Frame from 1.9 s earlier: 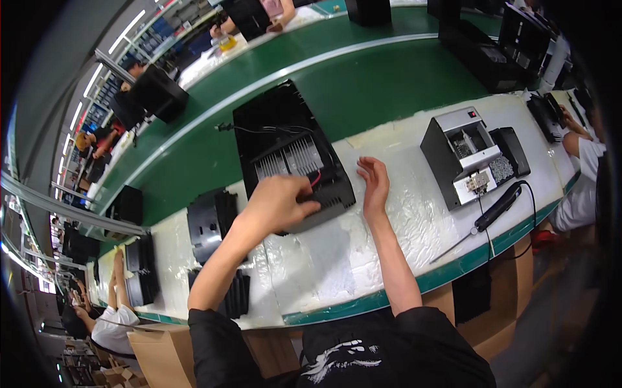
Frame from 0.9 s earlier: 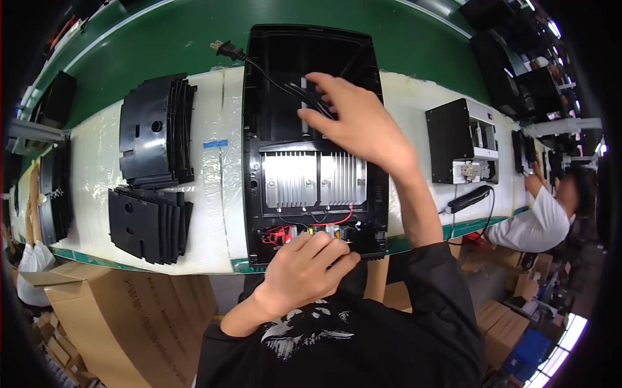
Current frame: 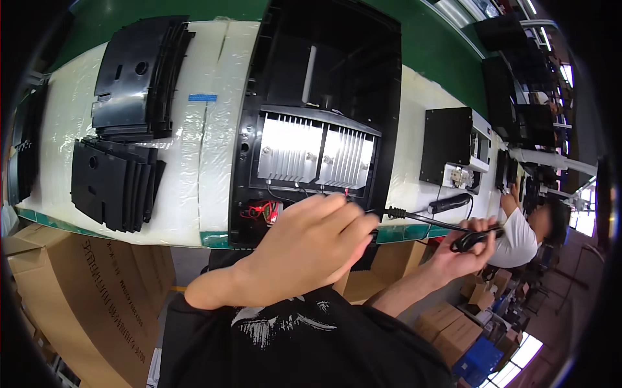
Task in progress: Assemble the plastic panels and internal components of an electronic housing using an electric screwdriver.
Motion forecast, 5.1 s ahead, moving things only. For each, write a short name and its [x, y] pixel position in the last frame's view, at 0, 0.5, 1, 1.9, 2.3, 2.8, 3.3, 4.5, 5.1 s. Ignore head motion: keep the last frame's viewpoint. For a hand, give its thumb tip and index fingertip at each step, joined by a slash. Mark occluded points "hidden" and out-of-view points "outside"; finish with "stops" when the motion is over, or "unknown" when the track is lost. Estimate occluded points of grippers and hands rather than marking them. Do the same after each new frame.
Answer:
black plastic housing with heat sinks: [321, 121] [332, 123] [334, 119] [329, 124] [325, 124] [322, 127] [323, 124] stops
bundled black power cord: [468, 237] [445, 242] [359, 273] [386, 249] [395, 246] [395, 243] [376, 240] [380, 235] [380, 237]
black plastic divider panel: [101, 184] [101, 184] [101, 184] [101, 184] [101, 184] [101, 184] [101, 184] [102, 178] [123, 196]
left hand: [359, 244]/[367, 230] [360, 241]/[377, 228] [356, 236]/[378, 220] [355, 241]/[365, 227] [344, 232]/[353, 225] [342, 229]/[350, 224] [307, 235]/[328, 231] [101, 173]/[64, 156] [86, 221]/[58, 191]
right hand: [492, 236]/[491, 217] [465, 235]/[450, 212] [364, 297]/[370, 295] [377, 240]/[384, 245] [378, 238]/[384, 241] [376, 238]/[381, 239] [389, 229]/[372, 229] [405, 204]/[394, 206] [412, 205]/[401, 209]

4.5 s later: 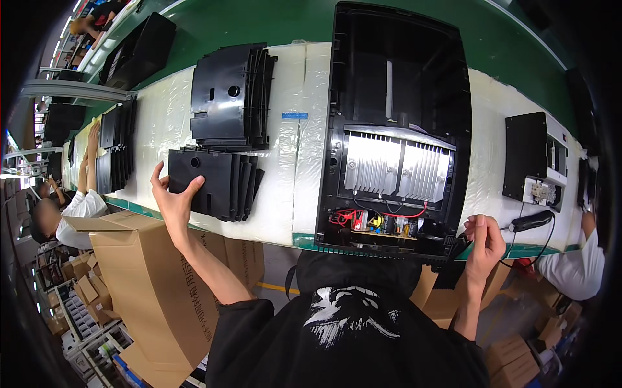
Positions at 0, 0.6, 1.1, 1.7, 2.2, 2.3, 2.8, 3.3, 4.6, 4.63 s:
black plastic divider panel: [199, 181] [222, 198] [439, 117] [413, 86] [408, 90] [400, 86] [398, 91] [408, 107] [394, 104] [396, 104]
left hand: [199, 177]/[161, 162] [185, 215]/[159, 190] [372, 130]/[342, 60] [321, 76]/[330, 50] [323, 77]/[327, 57] [317, 77]/[319, 55] [315, 80]/[314, 53] [329, 96]/[325, 54] [345, 100]/[370, 87] [346, 102]/[371, 88]
right hand: [481, 218]/[472, 219] [487, 219]/[477, 222] [488, 166]/[531, 125] [458, 122]/[488, 91] [450, 117]/[474, 105] [446, 112]/[468, 100] [443, 113]/[463, 104] [435, 122]/[498, 83] [432, 110]/[441, 100] [432, 111]/[442, 101]

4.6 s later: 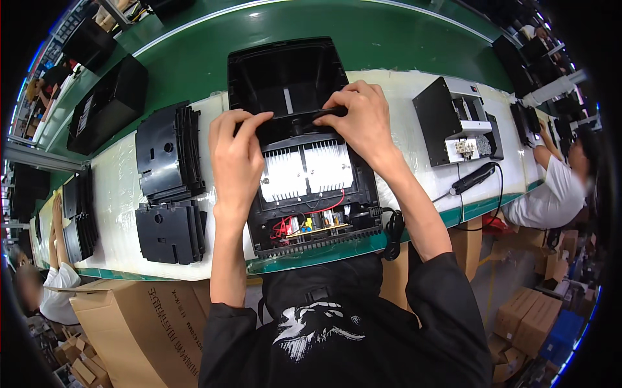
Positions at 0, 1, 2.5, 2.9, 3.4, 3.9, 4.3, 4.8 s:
black plastic housing with heat sinks: [301, 144] [304, 140] [310, 142] [323, 146] [322, 144] [323, 145] stops
black plastic divider panel: [294, 122] [305, 125] [316, 117] stops
black electric screwdriver: [472, 178] [471, 175] [541, 137] [529, 101] [564, 296] [501, 260] [486, 269] [491, 248]
left hand: [249, 133]/[264, 115] [249, 141]/[267, 120] [254, 203]/[255, 178] [267, 193]/[276, 172] [269, 190]/[280, 169] stops
right hand: [327, 117]/[333, 105] [484, 156]/[491, 161] [575, 142]/[547, 120] [547, 86]/[525, 87] unknown

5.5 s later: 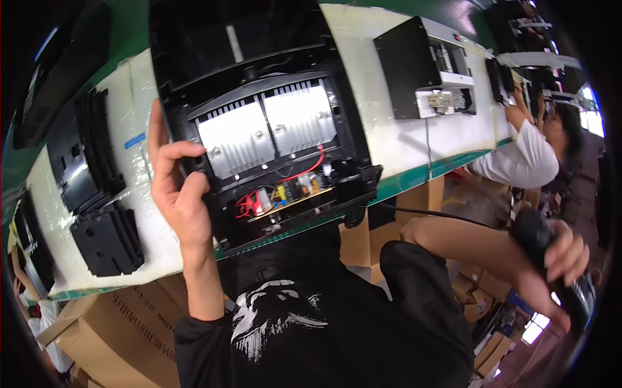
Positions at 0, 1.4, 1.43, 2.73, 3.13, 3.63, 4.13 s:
black plastic housing with heat sinks: [260, 99] [254, 108] [253, 109] [236, 117] [234, 113] [227, 117] [243, 122]
black electric screwdriver: [554, 264] [570, 135] [578, 151] [310, 338] [298, 341] [297, 352] [531, 330]
left hand: [198, 175]/[203, 151] [204, 167]/[210, 141] [203, 167]/[209, 141] [210, 170]/[219, 143] [217, 170]/[213, 154] [214, 165]/[197, 148] [212, 189]/[184, 182]

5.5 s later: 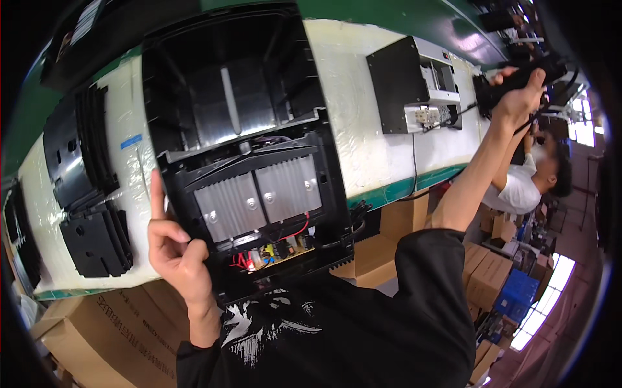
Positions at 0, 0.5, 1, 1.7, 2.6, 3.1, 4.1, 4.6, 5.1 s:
black plastic housing with heat sinks: [248, 155] [245, 157] [246, 160] [245, 160] [244, 161] [246, 160] [241, 158] [256, 180] [247, 193]
black electric screwdriver: [517, 82] [527, 101] [546, 148] [444, 109] [441, 111] [546, 212] [512, 83] [519, 75] hidden
left hand: [195, 241]/[178, 240] [197, 236]/[196, 243] [196, 239]/[194, 245] [197, 239]/[194, 248] [193, 245]/[185, 248] [192, 245]/[184, 248] [174, 240]/[160, 240] [161, 207]/[180, 153] [173, 203]/[205, 129]

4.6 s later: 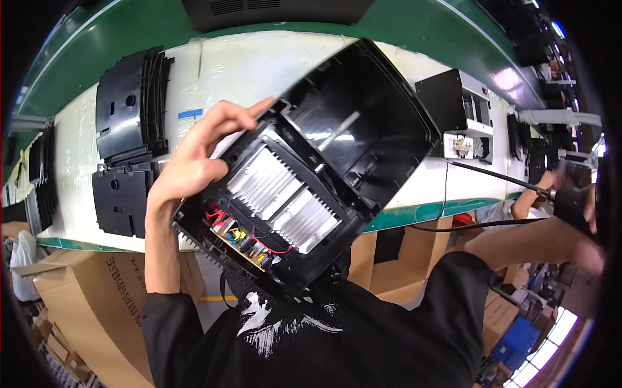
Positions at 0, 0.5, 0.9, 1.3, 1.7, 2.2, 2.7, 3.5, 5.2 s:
black plastic housing with heat sinks: [311, 170] [301, 179] [300, 177] [295, 177] [296, 180] [292, 177] [288, 186] [341, 142] [317, 132]
bundled black power cord: hidden hidden hidden hidden hidden hidden hidden [249, 229] [231, 78]
black electric screwdriver: [541, 111] [538, 56] [448, 8] [429, 37] [412, 35] [367, 26] [364, 2] [546, 249] hidden
left hand: [215, 174]/[248, 129] [226, 174]/[273, 116] [234, 170]/[271, 116] [231, 172]/[270, 119] [233, 170]/[270, 118] [229, 175]/[271, 116] [224, 171]/[268, 115] [343, 58]/[371, 75] [290, 244]/[325, 222]

